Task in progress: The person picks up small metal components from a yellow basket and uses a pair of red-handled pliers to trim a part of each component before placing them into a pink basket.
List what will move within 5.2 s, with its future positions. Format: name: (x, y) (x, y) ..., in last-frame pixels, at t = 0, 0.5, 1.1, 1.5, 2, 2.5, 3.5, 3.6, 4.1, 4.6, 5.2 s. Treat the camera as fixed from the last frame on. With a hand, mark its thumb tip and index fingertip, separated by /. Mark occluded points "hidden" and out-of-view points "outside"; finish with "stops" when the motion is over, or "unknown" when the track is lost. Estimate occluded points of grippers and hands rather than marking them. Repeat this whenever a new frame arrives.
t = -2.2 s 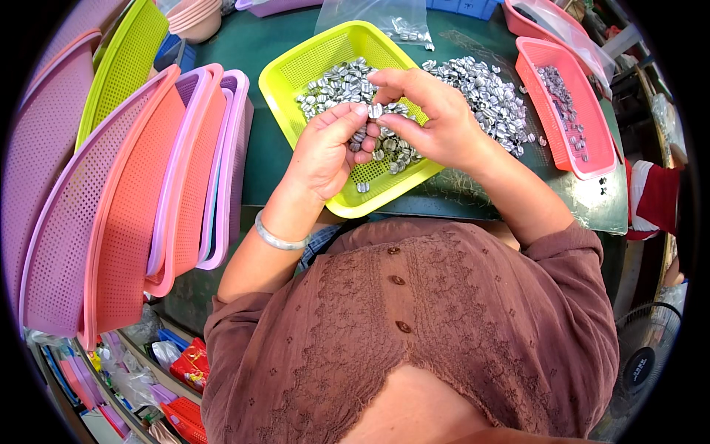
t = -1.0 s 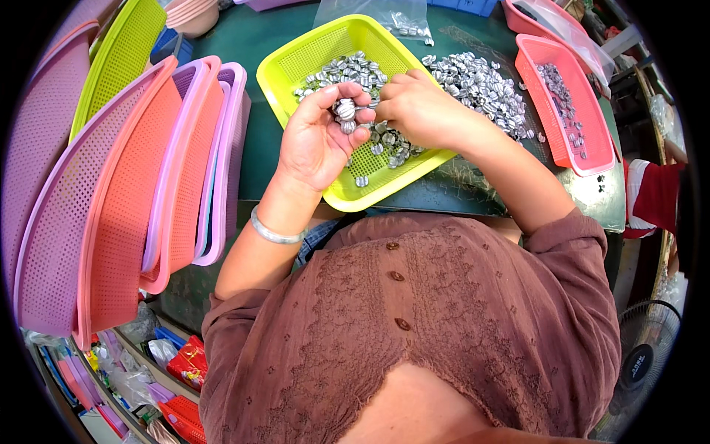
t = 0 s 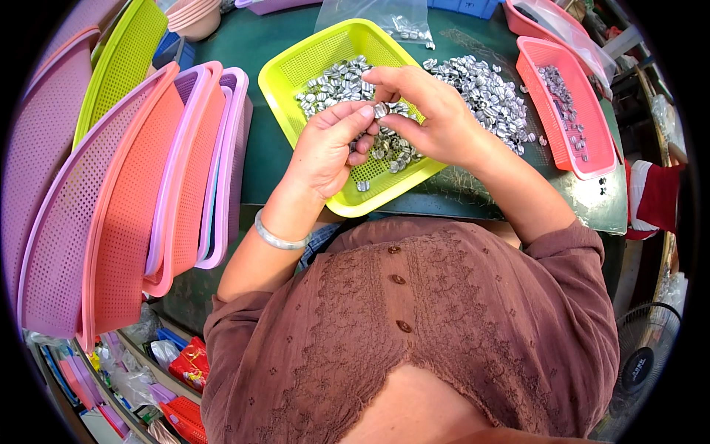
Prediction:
handful of striped silver buttons: (355, 142) (355, 144) (356, 145) hidden hidden hidden (350, 150) (350, 151) (352, 149) (353, 148) (340, 133)
striped silver button: (379, 110) (379, 112) (380, 109) (377, 106) (379, 109) (378, 108) (374, 111) (374, 111) (373, 108) (372, 111) (347, 120)
left hand: (367, 109)/(376, 111) (368, 110)/(378, 109) (371, 113)/(377, 116) (371, 114)/(372, 114) (369, 107)/(374, 118) (370, 110)/(377, 119) (365, 113)/(369, 118) (364, 114)/(369, 119) (361, 110)/(375, 117) (359, 112)/(374, 114) (332, 97)/(348, 103)
right hand: (391, 119)/(370, 77) (392, 119)/(375, 80) (392, 112)/(381, 78) (390, 112)/(382, 96) (391, 114)/(373, 101) (390, 111)/(372, 88) (385, 116)/(374, 104) (385, 116)/(373, 103) (388, 115)/(379, 104) (389, 115)/(382, 105) (390, 152)/(383, 141)

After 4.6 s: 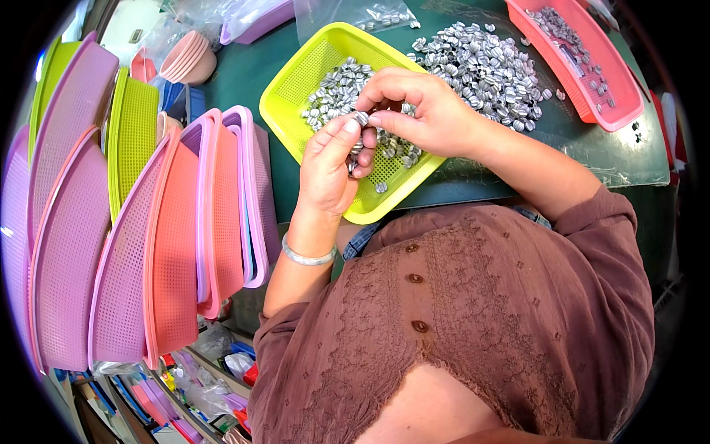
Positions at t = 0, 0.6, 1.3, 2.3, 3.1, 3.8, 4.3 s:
handful of striped silver buttons: (354, 158) (339, 145) (355, 149) hidden hidden (334, 141) (340, 142)
striped silver button: (361, 118) (342, 131) hidden hidden hidden hidden hidden
striped silver button: hidden hidden (365, 115) (373, 114) (374, 115) (324, 130) hidden
left hand: (350, 122)/(365, 119) (321, 114)/(338, 116) (356, 119)/(363, 122) (369, 125)/(366, 120) (364, 119)/(367, 128) (309, 113)/(332, 110) (327, 113)/(345, 104)
right hand: (378, 117)/(368, 109) (403, 146)/(394, 137) (376, 120)/(367, 111) (384, 123)/(370, 107) (382, 120)/(367, 107) (404, 152)/(393, 146) (393, 120)/(388, 120)

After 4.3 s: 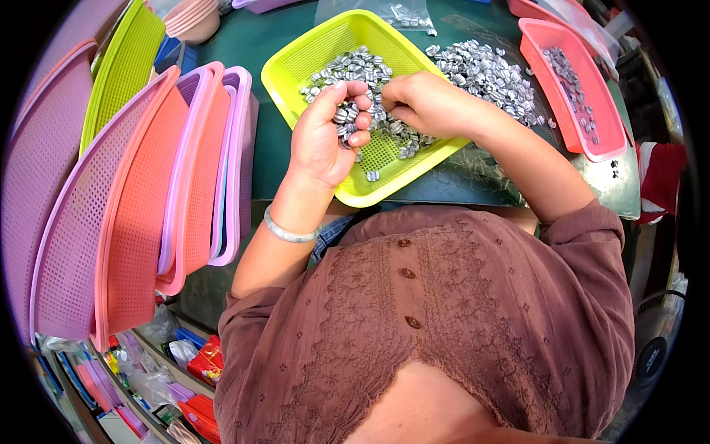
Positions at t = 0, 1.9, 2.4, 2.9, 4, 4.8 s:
handful of striped silver buttons: (345, 121) (361, 133) (360, 135) hidden hidden hidden
left hand: (340, 89)/(358, 85) (372, 100)/(378, 102) (371, 102)/(379, 98) (371, 99)/(379, 104) stops
right hand: (397, 113)/(392, 112) (397, 99)/(387, 87) (398, 103)/(393, 89) stops

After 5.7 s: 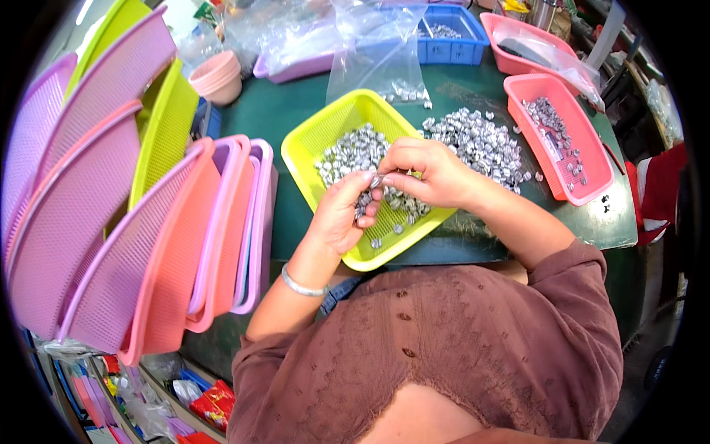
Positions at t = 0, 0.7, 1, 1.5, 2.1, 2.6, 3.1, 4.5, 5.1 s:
handful of striped silver buttons: (363, 203) (351, 5) (374, 36) hidden hidden hidden hidden hidden hidden
clear plastic bag of buttons: (377, 58) (381, 57) (398, 65) (371, 75) (376, 80) stops
striped silver button: hidden hidden hidden hidden hidden (374, 168) (377, 172) (381, 174) (359, 171)
left hand: (365, 173)/(375, 181) outside (390, 16)/(387, 17) (366, 46)/(375, 42) (357, 165)/(362, 157) (363, 170)/(370, 171) (364, 174)/(375, 171) (371, 172)/(376, 179) (349, 166)/(358, 162)
right hand: (391, 178)/(389, 169) (392, 61)/(384, 58) (399, 66)/(392, 61) (394, 92)/(379, 80) (379, 153)/(371, 147) (379, 176)/(378, 163) (386, 178)/(384, 166) (388, 180)/(383, 170) (406, 205)/(398, 197)

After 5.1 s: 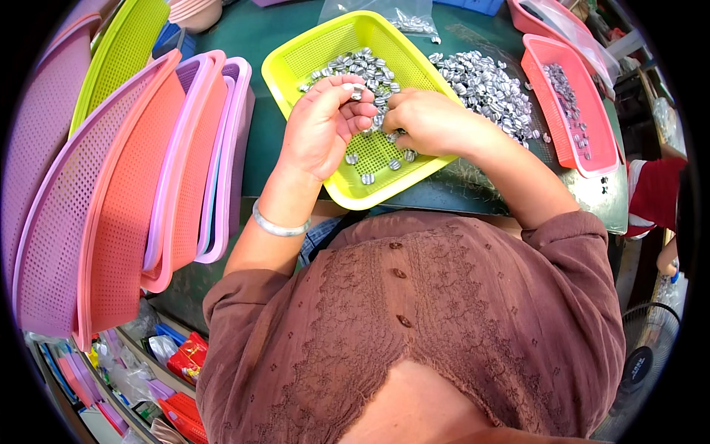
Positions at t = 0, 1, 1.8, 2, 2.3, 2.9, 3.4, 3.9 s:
striped silver button: (357, 92) (349, 88) (349, 108) (354, 106) (361, 97) (353, 95) (355, 125) hidden
striped silver button: hidden (386, 128) (387, 120) (389, 110) (390, 105) (389, 103) (387, 90) (382, 97)
left hand: (346, 85)/(358, 82) (329, 73)/(354, 83) (326, 79)/(363, 117) (329, 81)/(369, 109) (344, 87)/(369, 88) (334, 85)/(359, 86) (362, 93)/(372, 100) (370, 97)/(374, 104)
right hand: (405, 140)/(395, 131) (396, 130)/(381, 119) (396, 125)/(382, 118) (395, 116)/(381, 106) (394, 113)/(382, 104) (391, 110)/(378, 99) (398, 89)/(385, 83) (393, 100)/(379, 89)

